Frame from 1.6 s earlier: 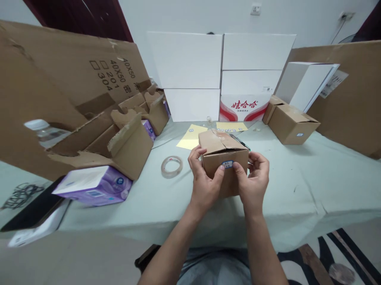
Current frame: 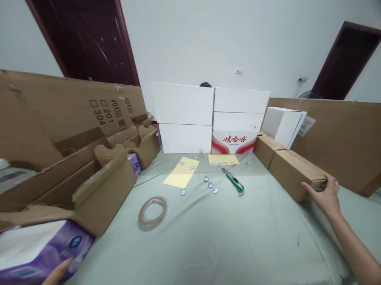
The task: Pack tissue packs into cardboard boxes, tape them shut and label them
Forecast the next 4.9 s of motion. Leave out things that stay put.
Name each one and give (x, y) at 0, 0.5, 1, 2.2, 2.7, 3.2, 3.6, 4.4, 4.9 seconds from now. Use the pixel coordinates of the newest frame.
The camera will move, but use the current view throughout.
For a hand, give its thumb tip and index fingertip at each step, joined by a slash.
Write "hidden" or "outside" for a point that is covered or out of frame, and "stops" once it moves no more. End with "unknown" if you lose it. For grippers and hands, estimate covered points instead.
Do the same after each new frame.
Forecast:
small brown cardboard box: (296, 174) (283, 160) stops
small brown cardboard box: (83, 198) (83, 198) (83, 198) (203, 216) (202, 227) (204, 210) (203, 210) (192, 207) (193, 208)
purple tissue pack: (45, 253) (25, 262) (176, 226) hidden (203, 213) (204, 208) (204, 208) hidden hidden

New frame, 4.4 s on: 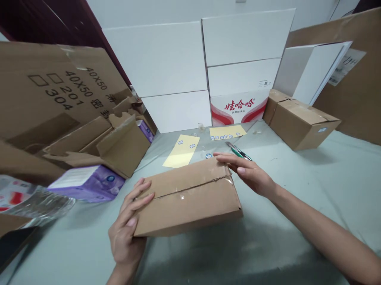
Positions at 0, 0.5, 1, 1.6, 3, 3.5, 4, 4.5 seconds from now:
small brown cardboard box: (188, 198) (188, 198) (189, 197) (192, 198) (195, 198) (220, 192) (221, 190) (220, 194)
roll of clear tape: (151, 196) (151, 196) (151, 196) (151, 196) (151, 196) (151, 196) (152, 192) (181, 169)
left hand: (138, 214)/(154, 197) (141, 213)/(156, 196) (143, 212)/(157, 196) (147, 211)/(162, 195) (152, 212)/(166, 196) (134, 210)/(152, 183) (143, 206)/(145, 207) (162, 198)/(176, 167)
right hand: (235, 171)/(218, 159) (235, 184)/(231, 171) (238, 180)/(232, 177) (237, 174)/(234, 163) (215, 151)/(216, 147) (239, 164)/(233, 152) (240, 164)/(236, 153) (233, 167)/(231, 154)

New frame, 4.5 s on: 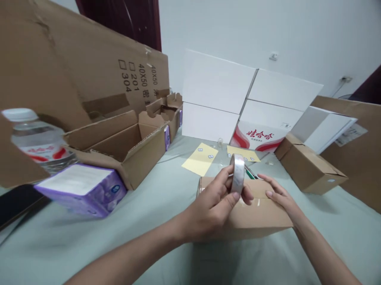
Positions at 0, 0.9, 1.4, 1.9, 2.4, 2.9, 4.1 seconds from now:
small brown cardboard box: (250, 210) (259, 217) (259, 217) (259, 217) (259, 217) (246, 207) (245, 205)
roll of clear tape: (237, 176) (245, 184) (242, 192) (257, 195) (237, 171) (231, 178) (231, 176)
left hand: (244, 194)/(248, 173) (240, 180)/(235, 166) (241, 172)/(235, 185) (257, 188)/(244, 187) (245, 155)/(236, 160) (246, 167)/(239, 171) (235, 165)/(233, 166)
right hand: (264, 188)/(257, 176) (260, 195)/(269, 160) (268, 201)/(268, 190) (284, 176)/(281, 182) (271, 183)/(270, 190) (261, 195)/(256, 203) (266, 203)/(260, 196)

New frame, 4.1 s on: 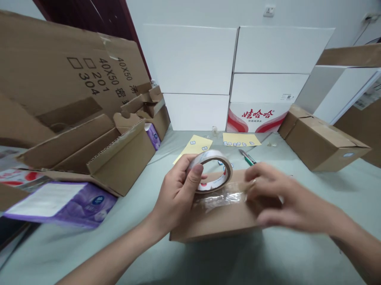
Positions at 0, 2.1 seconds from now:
roll of clear tape: (210, 172) (195, 158)
left hand: (203, 162)/(208, 161) (175, 148)/(185, 157)
right hand: (250, 202)/(248, 190) (248, 162)/(248, 158)

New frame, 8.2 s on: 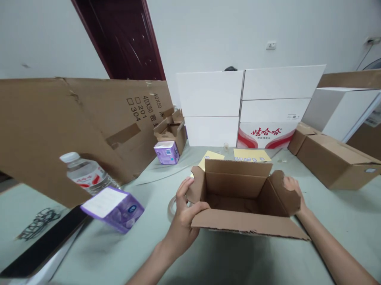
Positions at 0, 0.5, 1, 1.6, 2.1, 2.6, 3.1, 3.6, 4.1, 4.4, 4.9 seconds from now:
roll of clear tape: (175, 207) (175, 207) (175, 207) (175, 207) (175, 207) (175, 207) (175, 207) (175, 207) (175, 207) (180, 206) (205, 169)
small brown cardboard box: (244, 198) (242, 197) (236, 194) (236, 194) (233, 194) (233, 185) (237, 196) (235, 192) (240, 201) (241, 203) (244, 201)
purple tissue pack: (114, 209) (114, 208) (169, 155) (242, 197) (235, 204) (235, 204) hidden hidden hidden hidden hidden
left hand: (201, 212)/(210, 211) (129, 204)/(88, 194) (196, 192)/(163, 133) (189, 243)/(190, 199) (201, 239)/(208, 236) (206, 194)/(203, 193) (191, 191)/(196, 183) (212, 221)/(216, 194) (170, 220)/(175, 206) (170, 218)/(180, 218) (204, 187)/(211, 169)

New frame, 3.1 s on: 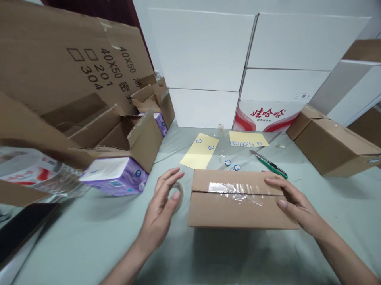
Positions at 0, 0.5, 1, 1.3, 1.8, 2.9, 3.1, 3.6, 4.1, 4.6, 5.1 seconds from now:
roll of clear tape: (166, 202) (166, 202) (166, 202) (168, 199) (200, 169) (247, 155) (233, 157) (225, 168) (226, 172) (227, 171) (220, 169)
small brown cardboard box: (239, 199) (239, 199) (241, 201) (242, 203) (245, 201) (251, 212) (251, 212) (236, 212) (235, 206) (229, 206) (227, 207)
left hand: (179, 191)/(186, 178) (207, 227)/(213, 198) (155, 220)/(160, 204) (157, 214)/(168, 212) (197, 201)/(207, 171) (234, 180)/(228, 196) (223, 164)/(230, 174) (216, 159)/(215, 166) (218, 163)/(216, 164) (225, 168)/(222, 169) (217, 157)/(216, 158)
right hand: (275, 198)/(264, 183) (275, 198)/(264, 182) (273, 201)/(262, 181) (273, 200)/(262, 181) (269, 201)/(259, 184) (276, 150)/(274, 156) (263, 164)/(261, 170) (261, 192)/(255, 200) (254, 196)/(245, 201) (240, 235)/(233, 195) (236, 237)/(227, 190)

